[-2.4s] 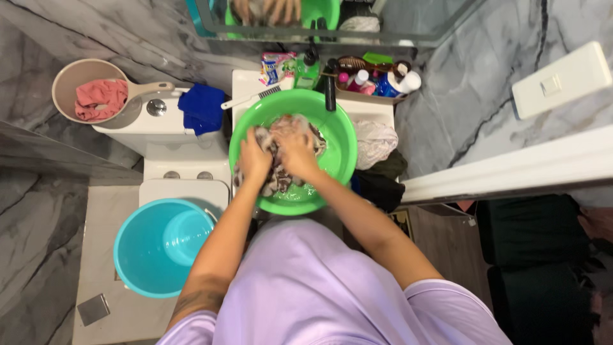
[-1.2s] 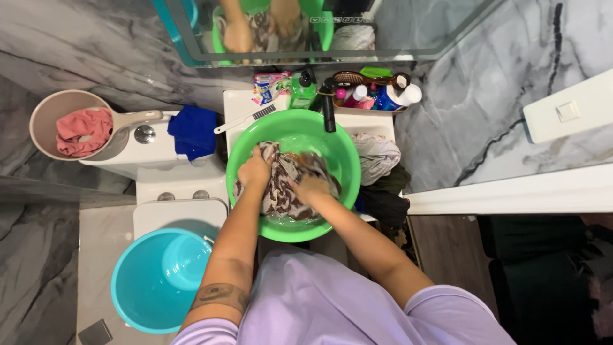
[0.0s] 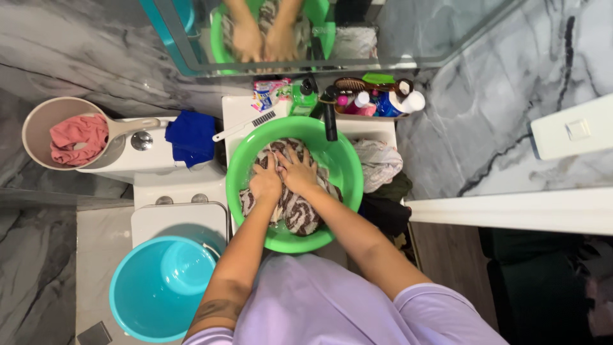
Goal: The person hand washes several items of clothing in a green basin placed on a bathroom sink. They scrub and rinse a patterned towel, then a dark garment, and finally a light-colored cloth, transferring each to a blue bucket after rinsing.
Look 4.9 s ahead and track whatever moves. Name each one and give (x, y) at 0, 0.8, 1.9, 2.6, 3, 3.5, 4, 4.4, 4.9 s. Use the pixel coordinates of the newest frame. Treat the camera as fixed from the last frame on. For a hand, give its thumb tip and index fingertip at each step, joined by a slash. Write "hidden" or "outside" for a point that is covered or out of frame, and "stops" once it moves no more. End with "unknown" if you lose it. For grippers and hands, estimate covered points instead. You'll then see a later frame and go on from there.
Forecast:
brown and white patterned towel: (292, 192) (287, 193) (318, 152) (293, 192) (298, 189) (294, 188) (290, 182) (291, 177) (283, 176)
left hand: (278, 169)/(267, 152) (272, 167)/(266, 153) (296, 155)/(260, 141) (268, 223)/(274, 204) (266, 212)/(265, 195) (264, 220)/(265, 203) (279, 221)/(279, 205) (277, 211)/(275, 197) (285, 172)/(258, 166)
right hand: (280, 171)/(277, 152) (283, 169)/(289, 145) (349, 103)/(339, 88) (305, 200)/(312, 173) (352, 175)/(355, 163) (347, 175)/(350, 164) (296, 214)/(275, 191) (290, 203)/(272, 181) (284, 170)/(277, 151)

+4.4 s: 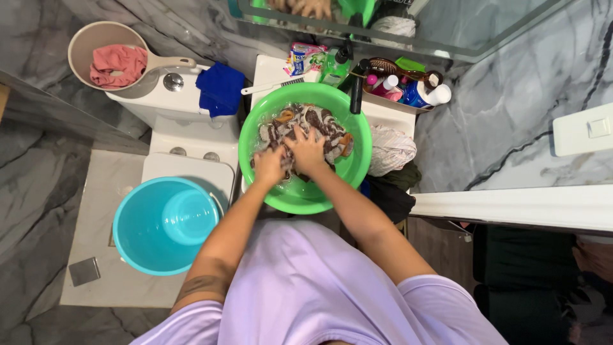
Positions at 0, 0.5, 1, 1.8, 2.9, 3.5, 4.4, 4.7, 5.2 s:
brown and white patterned towel: (302, 141) (299, 118) (325, 73) (295, 136) (276, 131) (286, 141) (282, 130) (290, 146) (286, 137)
left hand: (281, 171)/(282, 157) (304, 99)/(282, 83) (298, 87)/(268, 69) (276, 130)/(268, 115) (215, 78)/(224, 79) (269, 114)/(275, 117) (248, 78)/(249, 74) (265, 106)/(266, 102) (281, 114)/(259, 91)
right hand: (295, 165)/(284, 140) (299, 122)/(296, 104) outside (279, 129)/(273, 113) (293, 112)/(289, 103) (269, 105)/(275, 108) (292, 117)/(297, 95) (264, 111)/(269, 110) (289, 93)/(291, 91)

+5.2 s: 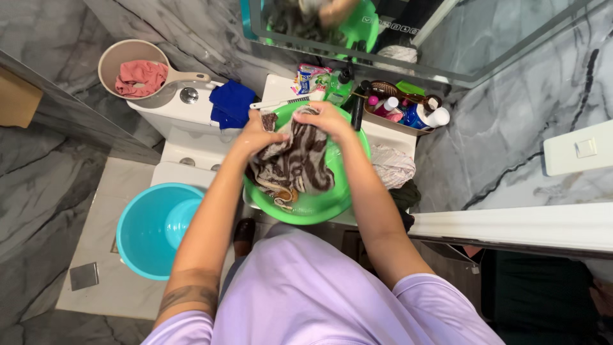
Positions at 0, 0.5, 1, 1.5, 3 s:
brown and white patterned towel: (292, 158) (301, 164) (294, 139) (292, 173) (299, 165)
left hand: (288, 137)/(270, 115) (327, 150)/(317, 123) (313, 108)/(312, 100) (322, 156)/(316, 144) (311, 107)/(301, 102)
right hand: (297, 118)/(299, 116) (314, 130)/(313, 128) (317, 170)/(314, 156) (317, 150)/(318, 140) (324, 128)/(319, 134)

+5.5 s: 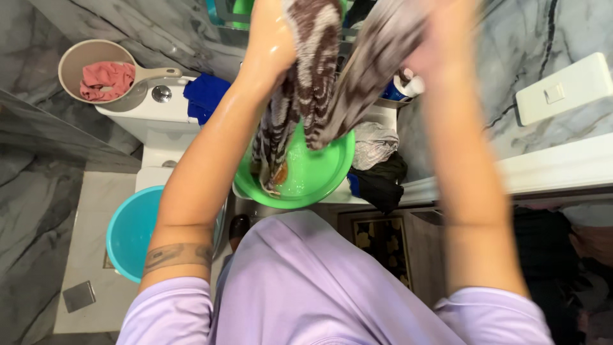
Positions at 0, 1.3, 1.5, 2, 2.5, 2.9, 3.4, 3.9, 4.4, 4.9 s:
brown and white patterned towel: (311, 72) (274, 160) (274, 164) (268, 141) (309, 69) (275, 116) (265, 138) (273, 141) (271, 135) (313, 67)
left hand: (318, 9)/(312, 11) (253, 136)/(253, 135) (254, 137)/(254, 137) (262, 123)/(258, 104) (319, 51)/(303, 21) (253, 150)/(238, 133) (271, 177)/(264, 163) (284, 186)/(269, 166) (268, 145)/(259, 134) (299, 72)/(288, 44)
right hand: (382, 27)/(395, 0) (276, 134)/(267, 128) (274, 130)/(269, 129) (280, 150)/(275, 108) (251, 137)/(256, 112) (282, 87)/(284, 69) (288, 112)/(265, 99) (285, 144)/(265, 124) (285, 171)/(275, 121) (255, 125)/(269, 101)

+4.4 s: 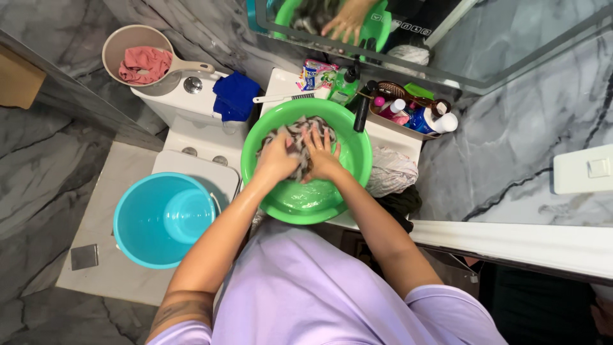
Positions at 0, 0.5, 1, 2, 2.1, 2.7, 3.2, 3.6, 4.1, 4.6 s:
brown and white patterned towel: (299, 146) (360, 95) (296, 122) (327, 149) (324, 150) (318, 156) (321, 160) (318, 162) (309, 160) (265, 161)
left hand: (294, 157)/(287, 144) (355, 122)/(351, 94) (252, 148)/(263, 152) (306, 114)/(318, 115) (311, 121)/(321, 119) (329, 175)/(317, 168) (329, 179)/(319, 173) (328, 184)/(316, 178) (270, 143)/(289, 142) (209, 161)/(237, 142)
right hand: (305, 182)/(304, 130) (285, 135)/(303, 110) (317, 90)/(314, 80) (337, 131)/(337, 126) (334, 129)/(333, 125) (324, 116)/(311, 118) (332, 128)/(329, 125) (328, 132)/(326, 129) (324, 129)/(314, 133) (386, 159)/(401, 148)

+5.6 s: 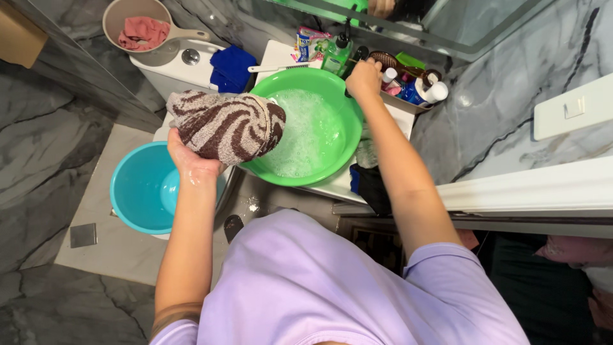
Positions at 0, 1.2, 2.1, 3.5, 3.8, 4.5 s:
brown and white patterned towel: (228, 127) (175, 227) (161, 291) outside outside outside
green plastic basin: (301, 127) (298, 148) (254, 159) (63, 209) (43, 214) outside
black faucet lever: (354, 77) (360, 90) stops
left hand: (178, 122)/(202, 106) (129, 238)/(146, 213) (124, 318)/(130, 296) outside outside outside
right hand: (360, 77)/(362, 71) (347, 165)/(346, 153) (323, 144)/(313, 127) (68, 170)/(68, 163) (35, 190)/(40, 183) outside

